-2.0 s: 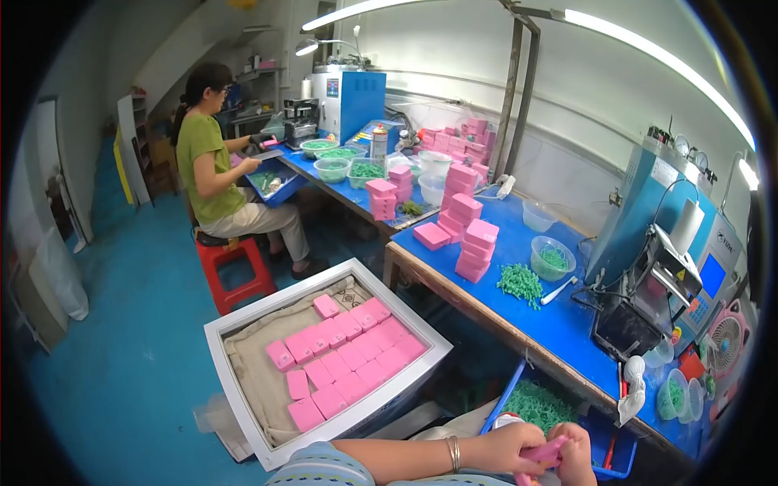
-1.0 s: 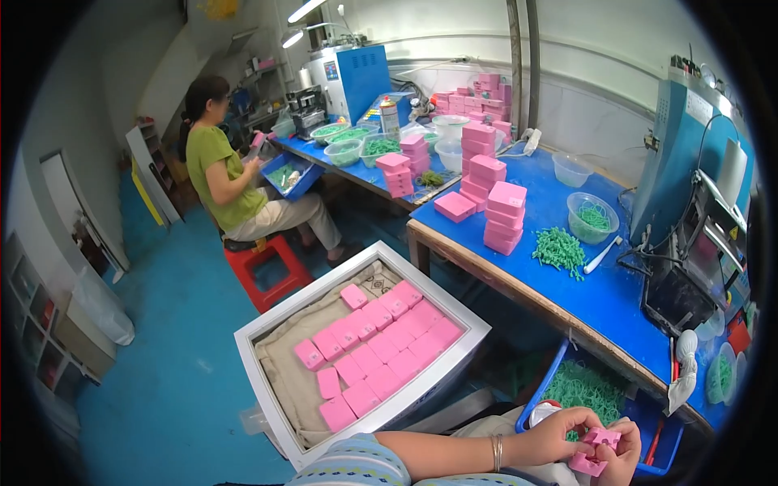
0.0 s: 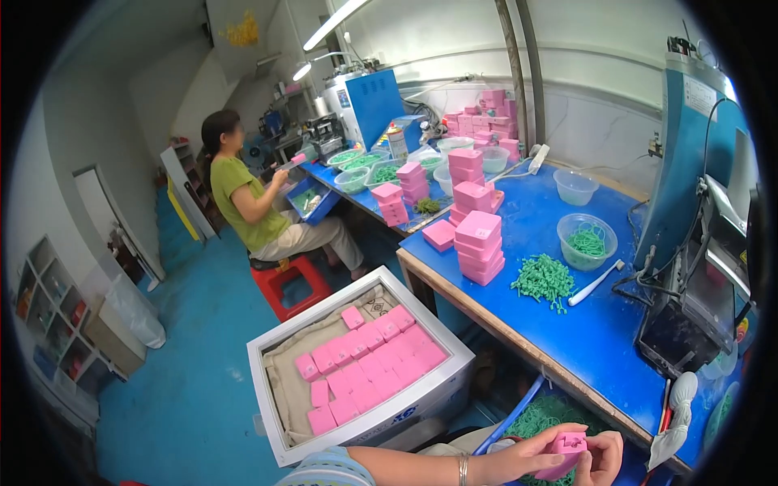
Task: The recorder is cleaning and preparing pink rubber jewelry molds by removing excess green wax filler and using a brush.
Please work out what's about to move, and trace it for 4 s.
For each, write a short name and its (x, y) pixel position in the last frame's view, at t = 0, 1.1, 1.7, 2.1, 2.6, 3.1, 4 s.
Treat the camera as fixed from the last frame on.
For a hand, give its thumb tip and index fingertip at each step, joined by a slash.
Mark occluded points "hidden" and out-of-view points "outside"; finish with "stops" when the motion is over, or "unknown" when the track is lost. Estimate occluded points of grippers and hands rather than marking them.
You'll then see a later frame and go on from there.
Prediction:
pink rubber mold: (563, 453) (611, 397) (582, 361) (597, 389) (628, 348) (600, 434) (722, 301)
pink rubber mold: hidden (714, 274) (714, 274) (681, 373) (657, 352) (630, 332) hidden
clear plastic plate: hidden (704, 297) (702, 304) (651, 410) (576, 445) (577, 439) (709, 344)
left hand: (562, 451)/(581, 430) (611, 418)/(631, 378) (570, 394)/(588, 340) (595, 428)/(600, 342) (617, 375)/(635, 320) (574, 466)/(601, 444) (611, 368)/(626, 325)
right hand: (582, 451)/(585, 444) (632, 398)/(638, 386) (726, 328)/(703, 339) (674, 448)/(669, 413) outside/(571, 475) outside/(552, 476) unknown

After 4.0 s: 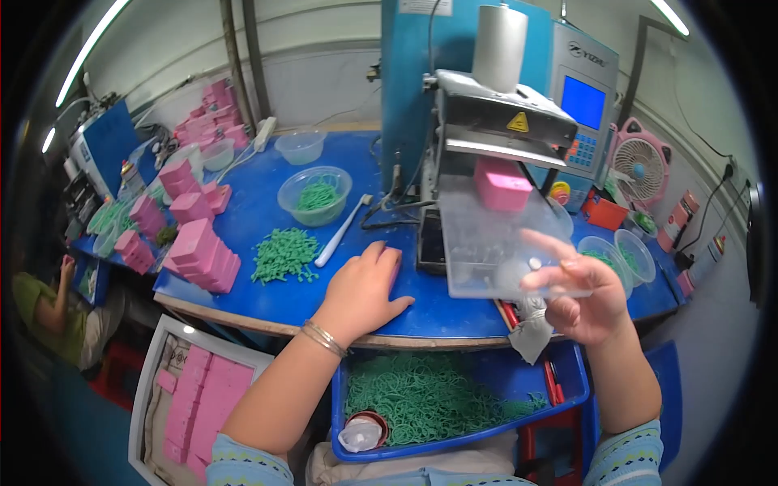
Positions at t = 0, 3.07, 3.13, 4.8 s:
clear plastic bowl: (315, 196) (315, 196) (316, 199) (674, 438)
left hand: (404, 304)/(394, 258) (189, 362)/(174, 355) (189, 362)/(174, 355) (199, 355)/(180, 345)
right hand: (576, 257)/(527, 235) (322, 225)/(340, 209) (335, 205)/(353, 205) (667, 440)/(669, 435)

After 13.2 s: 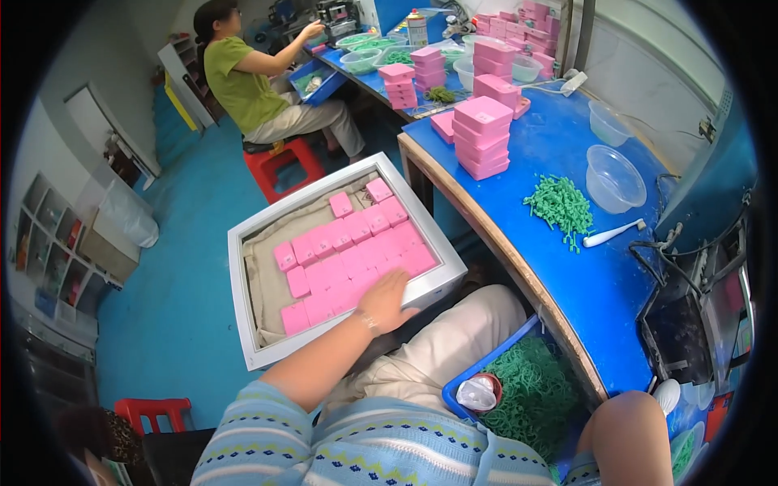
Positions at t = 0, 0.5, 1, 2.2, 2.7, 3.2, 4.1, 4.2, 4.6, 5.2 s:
pink rubber mold: (418, 259) (418, 259) (418, 259) (464, 303) (524, 414) (509, 438) (517, 399) (518, 409) (530, 441) (554, 409)
green wax ring with pink rubber core: hidden hidden hidden hidden hidden hidden (520, 383) (514, 393) (544, 405) (590, 419)
left hand: (414, 309)/(405, 274) (343, 337)/(342, 307) (412, 311)/(413, 270) (462, 302)/(460, 278) (481, 439)/(538, 411) (479, 461)/(534, 422) (530, 331)/(546, 388) (529, 340)/(540, 395) (547, 414)/(552, 396) (521, 389)/(523, 382)

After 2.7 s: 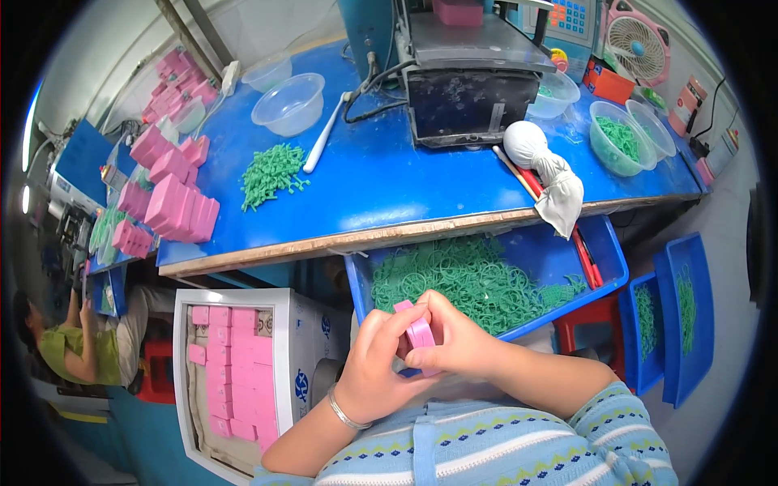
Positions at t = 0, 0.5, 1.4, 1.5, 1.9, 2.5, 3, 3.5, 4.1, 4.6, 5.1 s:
pink rubber mold: (415, 328) (436, 352) (388, 330) (399, 334) (438, 343) (428, 295) (411, 187) stops
white cloth powder pouch: (543, 171) (543, 171) (543, 171) (543, 171) (543, 171) (543, 171) (543, 171) (543, 171) (554, 148) (556, 182) (556, 182)
red-handled cutters: (530, 179) (530, 179) (530, 179) (530, 179) (530, 179) (530, 179) (530, 179) (530, 179) (530, 179) (526, 175) (561, 173)
green wax ring with pink rubber core: hidden hidden (378, 317) (392, 324) (420, 301) (468, 258) (478, 213) (386, 303) (400, 335) (408, 324) (412, 319)
left hand: (436, 370)/(424, 310) (462, 382)/(440, 316) (331, 281)/(404, 290) (344, 284)/(414, 296) (412, 314)/(404, 294) (393, 314)/(386, 309) (400, 260)/(373, 206) (369, 295)/(388, 279) (408, 341)/(421, 309) (395, 314)/(427, 293) (388, 294)/(440, 283)
right hand: (399, 360)/(422, 325) (423, 349)/(433, 334) (441, 372)/(444, 361) (447, 346)/(449, 321) (433, 343)/(427, 325) (473, 256)/(478, 242) (499, 219)/(487, 206) (529, 213)/(539, 203) (540, 185)/(560, 168) (550, 182)/(567, 196) (580, 232)/(561, 249)

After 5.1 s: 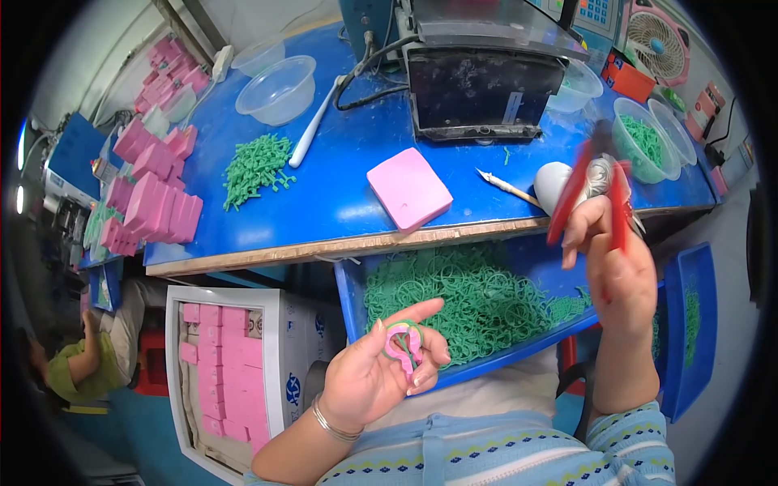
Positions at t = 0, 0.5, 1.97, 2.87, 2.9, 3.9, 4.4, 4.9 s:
red-handled cutters: (596, 188) (459, 351) (447, 338) (452, 341) (453, 340) (438, 350) (467, 171) (450, 172)
green wax ring with pink rubber core: (404, 345) (381, 336) (395, 343) (393, 340) (392, 338) (395, 338) (385, 335) (368, 321)
left hand: (376, 317)/(436, 304) (360, 345)/(395, 300) (398, 370)/(399, 319) (381, 351)/(400, 316) (376, 344)/(396, 311) (396, 358)/(397, 311) (375, 345)/(378, 295) (331, 331)/(361, 306)
right hand: (609, 261)/(582, 276) (493, 389)/(481, 391) (446, 362)/(466, 340) (443, 370)/(476, 351) (443, 368)/(475, 349) (434, 372)/(472, 365) (465, 188)/(488, 181) (425, 304)/(424, 270)

